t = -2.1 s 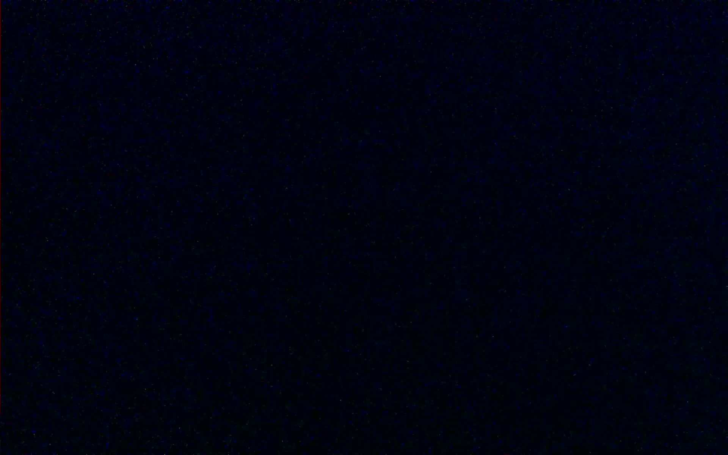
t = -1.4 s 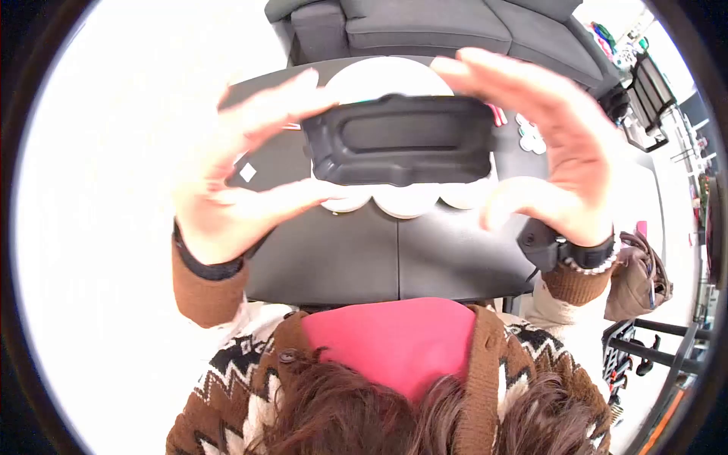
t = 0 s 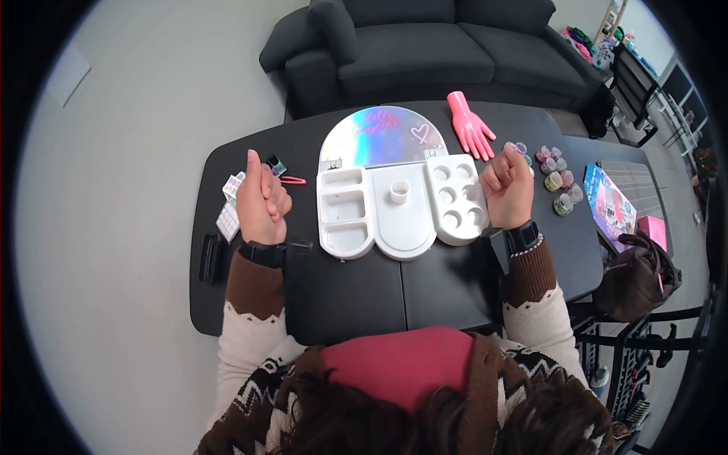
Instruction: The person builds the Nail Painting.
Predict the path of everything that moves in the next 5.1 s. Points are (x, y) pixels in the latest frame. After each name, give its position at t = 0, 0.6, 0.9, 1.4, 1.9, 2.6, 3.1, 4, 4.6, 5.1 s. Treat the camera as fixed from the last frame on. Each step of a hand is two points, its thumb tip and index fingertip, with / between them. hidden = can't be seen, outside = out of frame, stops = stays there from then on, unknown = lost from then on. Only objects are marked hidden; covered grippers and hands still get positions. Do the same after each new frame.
holographic arched backboard: (382, 136) (382, 136) (382, 136) (382, 136) (382, 136) (367, 125) (372, 107) (372, 122) (367, 126) (360, 120)
pink glitter jar: hidden (496, 136) (496, 136) (496, 136) (496, 136) hidden hidden hidden hidden (460, 111)
left hand: (248, 149)/(261, 188) (274, 159)/(270, 190) (272, 156)/(269, 186) (275, 156)/(273, 183) (272, 155)/(290, 151) (300, 137)/(308, 135) (301, 135)/(305, 127) (308, 142)/(309, 139) (306, 156)/(299, 158) (309, 165)/(307, 166)
right hand: (509, 141)/(511, 169) (502, 136)/(509, 164) (495, 132)/(503, 159) (489, 131)/(496, 157) (488, 128)/(477, 133) (442, 100)/(440, 122) (440, 117)/(438, 112) (439, 121)/(447, 124) (472, 120)/(466, 97) (460, 114)/(460, 104)

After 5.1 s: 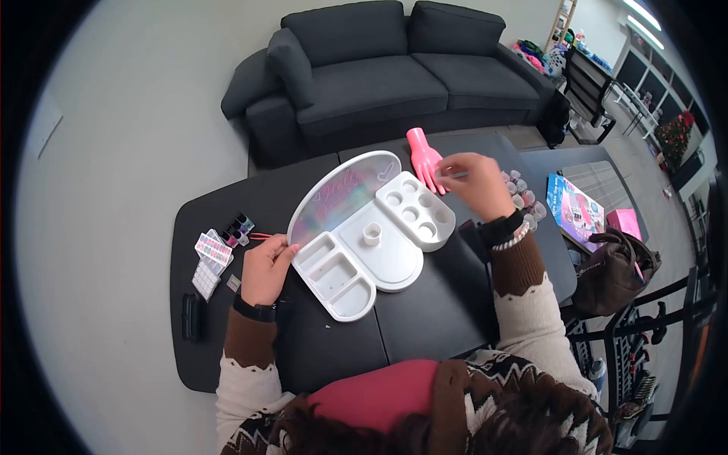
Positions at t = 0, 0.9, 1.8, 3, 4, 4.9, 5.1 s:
holographic arched backboard: (340, 192) (345, 205) (346, 206) (349, 206) (349, 203) (345, 205) (341, 203)
pink glitter jar: (441, 176) (398, 211) stops
turquoise glitter jar: hidden hidden (473, 192) (414, 227) stops
green glitter jar: (490, 192) (490, 192) (490, 192) (490, 192) (471, 181) (425, 218) (425, 218)
silver glitter jar: hidden hidden hidden (474, 204) (474, 204) (478, 203) (450, 209)
right hand: (440, 179)/(440, 167) (425, 196)/(420, 182) (419, 200)/(413, 189) (413, 235)/(409, 223) (468, 182)/(469, 170) (481, 206)/(479, 190) (457, 217)/(455, 199)

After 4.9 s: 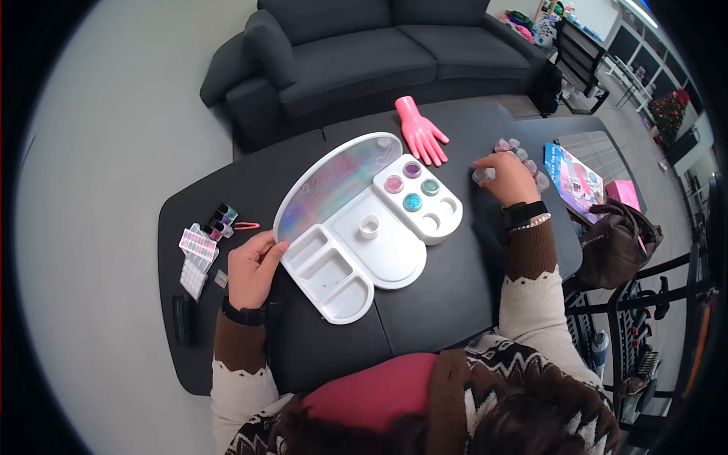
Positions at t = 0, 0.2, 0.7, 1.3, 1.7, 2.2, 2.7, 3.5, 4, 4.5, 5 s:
holographic arched backboard: (333, 182) (334, 182) (335, 181) (335, 182) (334, 181) (334, 179) (353, 155) stops
white organizer base: (373, 239) (373, 239) (373, 239) (373, 239) (373, 239) (373, 239) (373, 239) (373, 239) (373, 239) (358, 229) (355, 224)
silver glitter jar: (479, 175) (452, 182) (431, 221) (414, 235) stops
white glitter jar: (490, 173) (490, 173) (490, 173) (491, 173) (450, 208) (450, 209) (446, 211) (430, 239) stops
pink nail polish bottle: (214, 233) (214, 233) (214, 233) (214, 233) (214, 233) (214, 233) (214, 233) (219, 231) (235, 235) (286, 249) (284, 245)
left hand: (283, 242)/(284, 231) (283, 242)/(284, 233) (283, 242)/(284, 231) (281, 242)/(283, 232) (282, 241)/(284, 231) (282, 240)/(284, 229) (260, 230)/(262, 208) (212, 223)/(202, 220) (219, 234)/(211, 225) (280, 253)/(277, 239) (276, 245)/(267, 224)
right hand: (483, 179)/(480, 162) (461, 191)/(458, 172) (438, 227)/(433, 213) (492, 177)/(492, 165) (457, 209)/(454, 193) (450, 211)/(450, 199) (448, 211)/(459, 198) (439, 218)/(456, 208) (410, 222)/(410, 175) (404, 262)/(386, 211) (416, 199)/(415, 178)

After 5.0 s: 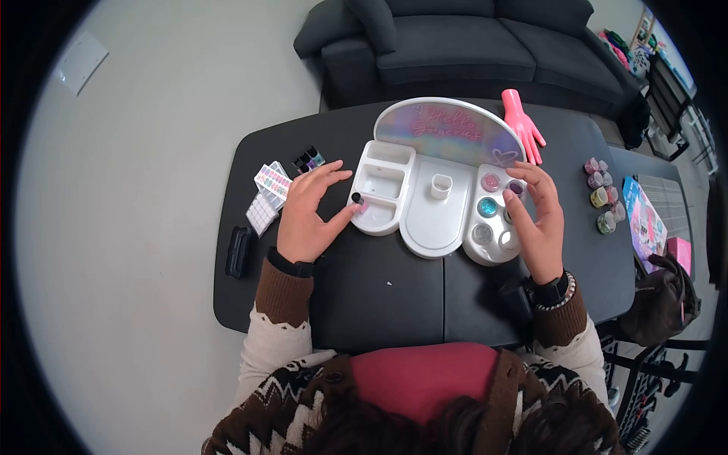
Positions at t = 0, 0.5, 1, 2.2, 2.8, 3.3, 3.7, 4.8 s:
light pink nail polish bottle: (300, 164) (300, 164) (294, 163) (370, 203) (366, 198) stops
purple nail polish bottle: (309, 162) (309, 162) (309, 162) (309, 162) (307, 158) (340, 154) (418, 220) (378, 202)
left hand: (352, 201)/(349, 178) (355, 201)/(344, 180) (292, 160)/(289, 151) (361, 201)/(370, 187) (306, 155)/(297, 148) (326, 155)/(320, 147) (405, 219)/(404, 202) (311, 152)/(302, 138)
right hand: (507, 193)/(511, 172) (508, 192)/(511, 172) (512, 191)/(516, 172) (510, 194)/(519, 171) (508, 195)/(518, 171) (509, 199)/(518, 173) (416, 231)/(412, 200) (383, 206)/(380, 168)

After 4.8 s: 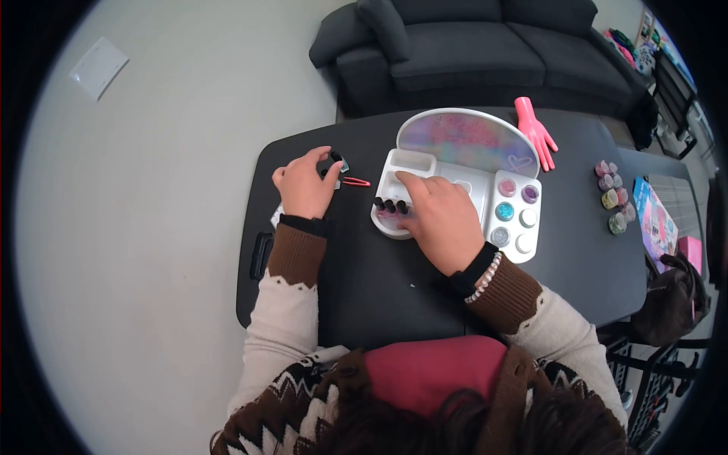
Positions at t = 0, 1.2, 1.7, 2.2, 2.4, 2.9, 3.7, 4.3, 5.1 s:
purple nail polish bottle: (403, 210) (387, 208) stops
teal nail polish bottle: (339, 163) (408, 207) (410, 210) stops
silver nail polish bottle: (334, 182) (329, 179) (359, 210) (374, 209) (369, 215) stops
pink tweezers: (357, 181) (357, 181) (357, 181) (357, 181) (357, 181) (353, 181) (400, 218) (415, 226) (415, 226)
plastic box of false nails: (298, 190) (298, 190) (298, 190) (298, 190) (298, 190) (298, 190) (298, 190) (305, 191) (317, 176)
colorful nail sticker sheet: (298, 188) (298, 188) (298, 188) (298, 188) (298, 188) (298, 188) (298, 188) (311, 186) (350, 194)
left hand: (335, 161)/(326, 148) (326, 173)/(318, 161) (365, 216)/(363, 201) (381, 213)/(375, 196) (342, 182)/(335, 172) (338, 185)/(335, 181) (286, 179)/(273, 168) (322, 208)/(288, 168) (311, 170)/(273, 142)
right hand: (408, 214)/(405, 178) (412, 212)/(422, 203) (414, 216)/(422, 191) (413, 218)/(420, 186) (411, 217)/(419, 186) (406, 215)/(411, 191) (422, 215)/(426, 211) (416, 217)/(419, 201) (411, 196)/(414, 171)

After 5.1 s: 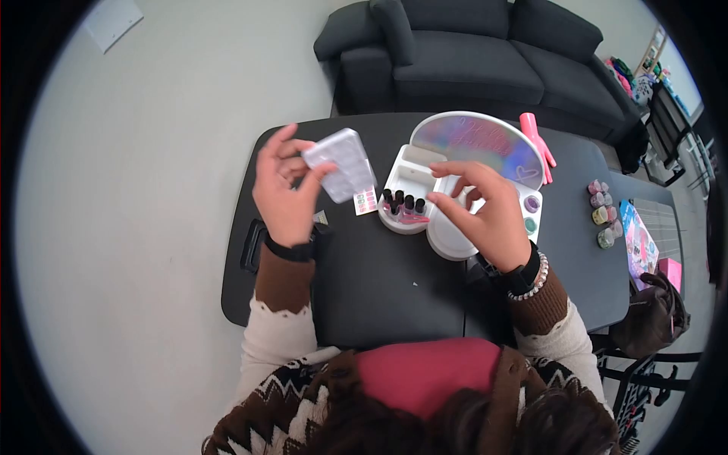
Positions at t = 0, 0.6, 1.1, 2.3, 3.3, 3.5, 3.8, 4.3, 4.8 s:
plastic box of false nails: (340, 165) (422, 134) (419, 155) hidden (421, 146) stops
colorful nail sticker sheet: (365, 200) (365, 200) (365, 200) (365, 200) (357, 179) (371, 165) (419, 163) (421, 166) (424, 170)
clear adhesive tab sheet: (283, 208) (283, 208) (283, 208) (419, 156) (443, 157) (439, 158) (464, 157) stops
left hand: (329, 159)/(293, 124) (355, 170)/(352, 156) (365, 179)/(377, 180) (390, 162)/(378, 151) (349, 175)/(347, 165) (358, 160)/(344, 157) (399, 165)/(376, 153) (321, 223)/(318, 208) (319, 225)/(312, 214)
right hand: (434, 197)/(438, 172) (448, 139)/(454, 128) (442, 153)/(445, 146) (425, 163)/(422, 141) (443, 164)/(437, 162) (439, 168)/(434, 167) (435, 164)/(431, 153) (439, 160)/(442, 158) (441, 173)/(451, 160)

